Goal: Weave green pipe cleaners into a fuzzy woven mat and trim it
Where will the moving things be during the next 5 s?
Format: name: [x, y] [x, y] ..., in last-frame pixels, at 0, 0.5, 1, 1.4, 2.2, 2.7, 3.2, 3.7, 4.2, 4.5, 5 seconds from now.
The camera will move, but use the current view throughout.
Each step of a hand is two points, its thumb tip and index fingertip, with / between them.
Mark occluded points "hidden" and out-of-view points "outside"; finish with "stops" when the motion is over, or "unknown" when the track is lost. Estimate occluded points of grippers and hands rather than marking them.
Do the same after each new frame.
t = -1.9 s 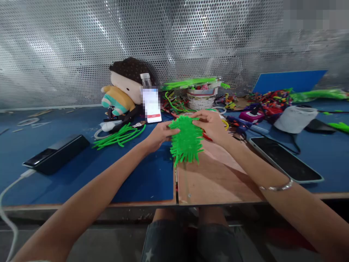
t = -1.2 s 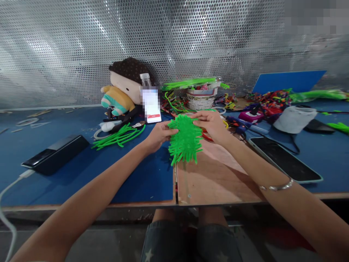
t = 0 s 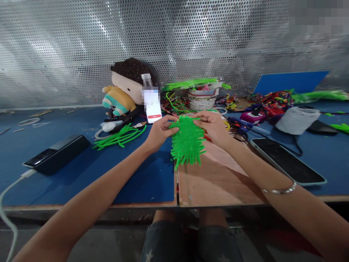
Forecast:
green woven pipe cleaner mat: [188, 141] [188, 142] [186, 139] [186, 132] [184, 131] [183, 129] [186, 126] [185, 127] [184, 130] [184, 130] [185, 125]
left hand: [181, 130]/[178, 123] [184, 135]/[180, 123] [178, 123]/[177, 119] [182, 125]/[178, 123] [178, 125]/[176, 123] [174, 119]/[170, 123] [177, 128]/[177, 122] [175, 126]/[167, 119] [175, 127]/[164, 118] [174, 127]/[163, 119] [182, 130]/[178, 121]
right hand: [192, 123]/[191, 119] [192, 123]/[191, 119] [188, 133]/[186, 120] [190, 128]/[191, 116] [187, 131]/[187, 118] [186, 133]/[186, 121] [188, 131]/[188, 121] [188, 131]/[187, 122] [188, 132]/[187, 121] [188, 133]/[186, 121] [188, 130]/[188, 117]

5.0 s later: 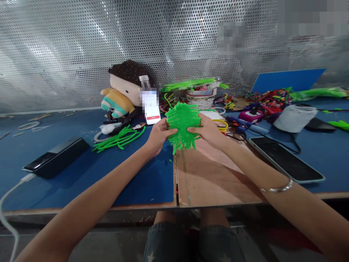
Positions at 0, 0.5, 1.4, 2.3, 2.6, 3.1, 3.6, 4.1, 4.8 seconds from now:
green woven pipe cleaner mat: [183, 125] [183, 128] [182, 136] [185, 138] [184, 139] [188, 140] [191, 148] stops
left hand: [180, 130]/[177, 122] [179, 131]/[177, 123] [179, 126]/[179, 123] [183, 138]/[184, 132] [184, 137]/[185, 129] [181, 133]/[173, 122] [183, 147]/[183, 145] stops
right hand: [186, 130]/[187, 118] [189, 127]/[188, 115] [188, 124]/[186, 120] [192, 124]/[193, 120] [192, 124]/[193, 120] [191, 130]/[191, 120] [194, 142]/[188, 137] [190, 142]/[182, 142] [190, 142]/[184, 141]

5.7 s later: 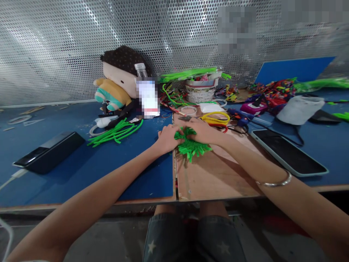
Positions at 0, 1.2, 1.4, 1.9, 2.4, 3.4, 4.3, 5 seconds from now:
green woven pipe cleaner mat: [191, 143] [200, 156] [200, 157] [205, 160] [214, 152] [199, 141] [200, 144] [202, 145]
left hand: [183, 140]/[183, 137] [191, 157]/[196, 147] [192, 155]/[200, 143] [190, 157]/[192, 135] [196, 145]/[197, 132] [187, 129]/[185, 125] [185, 130]/[182, 133] [186, 133]/[184, 128]
right hand: [189, 136]/[182, 129] [211, 148]/[204, 147] [211, 149]/[204, 146] [214, 154]/[205, 140] [231, 143]/[229, 134] [186, 127]/[193, 130] [188, 128]/[196, 132] [189, 129]/[196, 132]

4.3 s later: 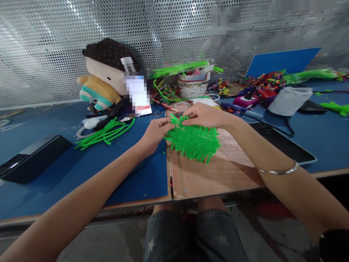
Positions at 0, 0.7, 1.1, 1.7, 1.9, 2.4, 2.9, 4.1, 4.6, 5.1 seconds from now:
left hand: [177, 126]/[175, 130] [179, 129]/[176, 124] [181, 122]/[176, 125] [176, 126]/[176, 125] [176, 126]/[174, 125] [179, 124]/[177, 122] [179, 124]/[176, 125] [178, 129]/[179, 125] [184, 134]/[183, 131] [186, 134]/[180, 127]

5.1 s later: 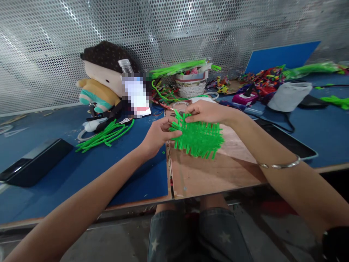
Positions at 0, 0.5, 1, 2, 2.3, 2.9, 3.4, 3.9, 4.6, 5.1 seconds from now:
left hand: [185, 133]/[179, 127] [182, 135]/[178, 124] [183, 137]/[181, 132] [180, 128]/[179, 125] [182, 129]/[181, 124] [183, 133]/[180, 128] [182, 132]/[181, 128] [184, 131]/[184, 131] [186, 134]/[184, 133] [186, 135]/[185, 135]
right hand: [183, 122]/[192, 123] [185, 123]/[191, 123] [183, 125]/[186, 126] [182, 125]/[184, 124] [182, 124]/[179, 122] [181, 122]/[180, 122] [181, 119]/[183, 121] [182, 118]/[184, 122] [182, 128]/[183, 129] [180, 127]/[186, 131]

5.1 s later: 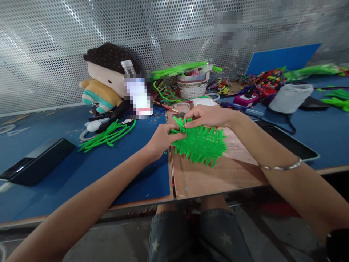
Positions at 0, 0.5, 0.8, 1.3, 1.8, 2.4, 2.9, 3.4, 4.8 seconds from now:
left hand: [188, 135]/[186, 135] [190, 134]/[186, 135] [187, 135]/[183, 138] [184, 134]/[179, 124] [183, 132]/[176, 129] [179, 140]/[175, 139] [180, 142]/[179, 140] [179, 143]/[180, 140] [188, 152]/[183, 147]
right hand: [182, 128]/[188, 131] [181, 129]/[188, 131] [182, 130]/[187, 131] [193, 134]/[182, 125] [193, 130]/[184, 123] [191, 131]/[184, 127] [188, 140]/[183, 140] [188, 140]/[184, 139] [197, 135]/[188, 135]

